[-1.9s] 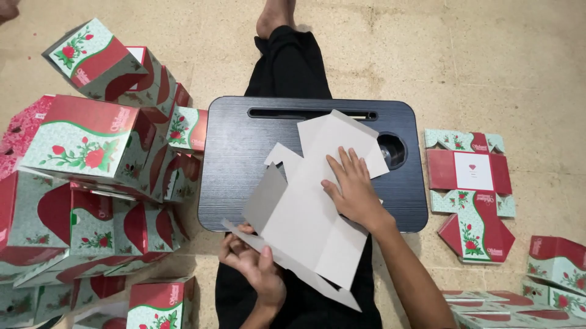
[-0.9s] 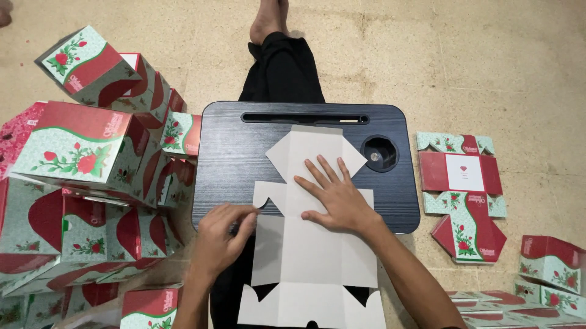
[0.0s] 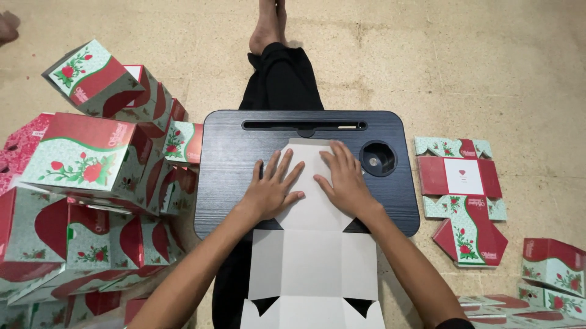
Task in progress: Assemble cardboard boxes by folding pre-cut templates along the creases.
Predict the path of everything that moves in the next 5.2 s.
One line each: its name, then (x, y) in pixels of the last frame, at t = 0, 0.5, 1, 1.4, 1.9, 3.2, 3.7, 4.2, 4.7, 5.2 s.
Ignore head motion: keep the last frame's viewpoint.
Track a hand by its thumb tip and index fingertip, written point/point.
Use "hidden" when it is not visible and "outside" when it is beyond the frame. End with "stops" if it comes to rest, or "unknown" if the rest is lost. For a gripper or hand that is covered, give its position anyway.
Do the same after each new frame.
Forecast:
left hand: (306, 193)/(303, 165) (314, 185)/(311, 162) (316, 190)/(310, 164) (320, 192)/(326, 162) (323, 192)/(320, 162) (323, 190)/(312, 159) (325, 189)/(321, 151) (339, 185)/(338, 150) (322, 181)/(305, 150) (316, 180)/(306, 150)
right hand: (315, 177)/(321, 154) (320, 160)/(329, 138) (328, 161)/(321, 151) (328, 165)/(321, 155) (328, 149)/(331, 124) (314, 150)/(326, 111) (330, 148)/(336, 118) (328, 147)/(335, 120) (331, 147)/(336, 124) (298, 149)/(300, 110)

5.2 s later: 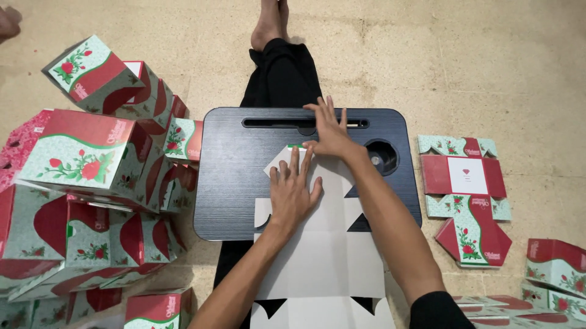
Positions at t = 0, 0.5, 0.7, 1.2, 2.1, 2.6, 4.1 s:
left hand: (320, 178)/(310, 148) (321, 180)/(307, 151) (323, 182)/(316, 158) (340, 183)/(331, 155) (326, 172)/(326, 160) stops
right hand: (302, 147)/(304, 107) (326, 147)/(334, 113) (348, 149)/(353, 127) (350, 161)/(348, 139) (331, 181)/(342, 134) (328, 177)/(348, 129) (331, 151)/(353, 112)

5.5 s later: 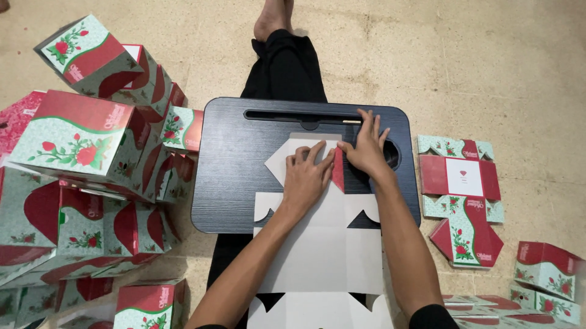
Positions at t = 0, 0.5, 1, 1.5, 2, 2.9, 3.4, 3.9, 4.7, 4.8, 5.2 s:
left hand: (333, 164)/(335, 153) (336, 166)/(332, 151) (293, 190)/(288, 156) (279, 168)/(239, 147) (307, 181)/(310, 168) (285, 160)/(290, 144) (290, 193)/(289, 147) (288, 159)/(287, 149) (296, 195)/(289, 145) (305, 193)/(284, 143) (289, 164)/(282, 144)
right hand: (338, 145)/(358, 111) (340, 198)/(349, 167) (312, 190)/(321, 166) (310, 194)/(314, 162) (309, 191)/(303, 166) (312, 182)/(305, 161) (313, 181)/(305, 161) (312, 181)/(303, 161) (335, 165)/(345, 146) (345, 160)/(354, 142) (356, 162)/(359, 145)

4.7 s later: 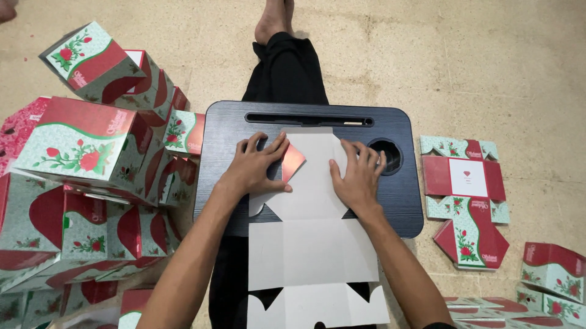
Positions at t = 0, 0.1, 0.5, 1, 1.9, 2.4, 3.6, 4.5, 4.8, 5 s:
left hand: (293, 192)/(286, 142) (303, 190)/(281, 141) (287, 162)/(279, 142) (279, 171)/(288, 162) (311, 197)/(307, 169) (328, 209)/(337, 185) (329, 222)/(334, 188) (324, 211)/(337, 190) stops
right hand: (332, 162)/(342, 143) (342, 157)/(351, 139) (353, 159)/(355, 142) (367, 157)/(358, 156) (360, 168)/(345, 179) (356, 162)/(343, 152) (340, 161)/(340, 151) (326, 160)/(325, 120) (304, 160)/(299, 118) (290, 160)/(285, 119)

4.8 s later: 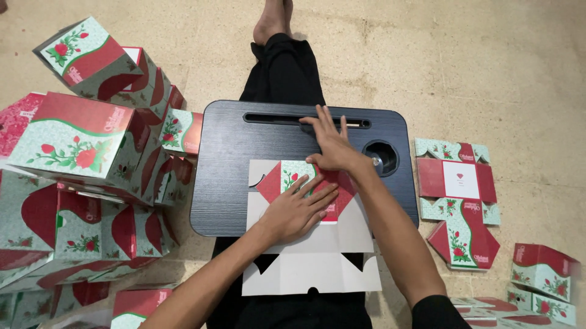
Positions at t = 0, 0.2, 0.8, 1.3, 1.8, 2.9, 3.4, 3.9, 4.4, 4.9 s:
flat box template, white inside with red and green rose print outside: (309, 220) (309, 221) (308, 222) (307, 222) (308, 223) (312, 224) (308, 209) (304, 203) stops
left hand: (327, 213)/(338, 194) (328, 214)/(337, 194) (327, 214)/(337, 197) (329, 222)/(338, 194) (333, 228)/(336, 198) (334, 219)/(334, 189) (321, 178)/(334, 160) (322, 192)/(331, 178) (327, 192)/(335, 175) (319, 179)/(323, 168)
right hand: (305, 162)/(301, 120) (292, 162)/(287, 121) (281, 167)/(288, 123) (324, 163)/(336, 128) (284, 164)/(284, 120) (372, 170)/(361, 162) (355, 174)/(361, 163) (360, 170)/(363, 168) (361, 182)/(356, 161) (336, 191)/(331, 182)

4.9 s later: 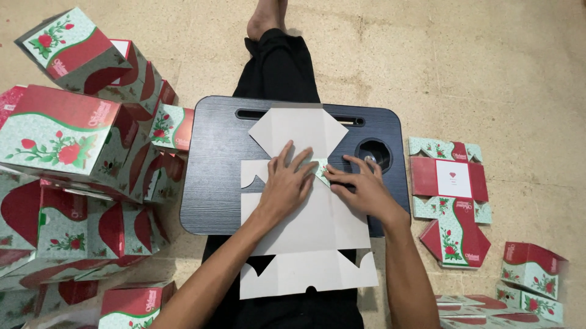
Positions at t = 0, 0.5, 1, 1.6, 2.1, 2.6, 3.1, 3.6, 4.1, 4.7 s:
left hand: (314, 176)/(318, 165) (317, 180)/(324, 169) (312, 180)/(322, 163) (313, 185)/(325, 170) (311, 179)/(321, 169) (313, 179)/(321, 170) (316, 179)/(324, 170) (311, 166)/(316, 154) (314, 173)/(320, 165) (248, 182)/(239, 166)
right hand: (330, 188)/(325, 179) (322, 164)/(341, 142) (323, 177)/(343, 149) (324, 159)/(350, 137) (325, 181)/(344, 153) (326, 186)/(343, 158) (319, 197)/(331, 178) (294, 219)/(291, 197) (314, 198)/(318, 169) (315, 197)/(317, 169)

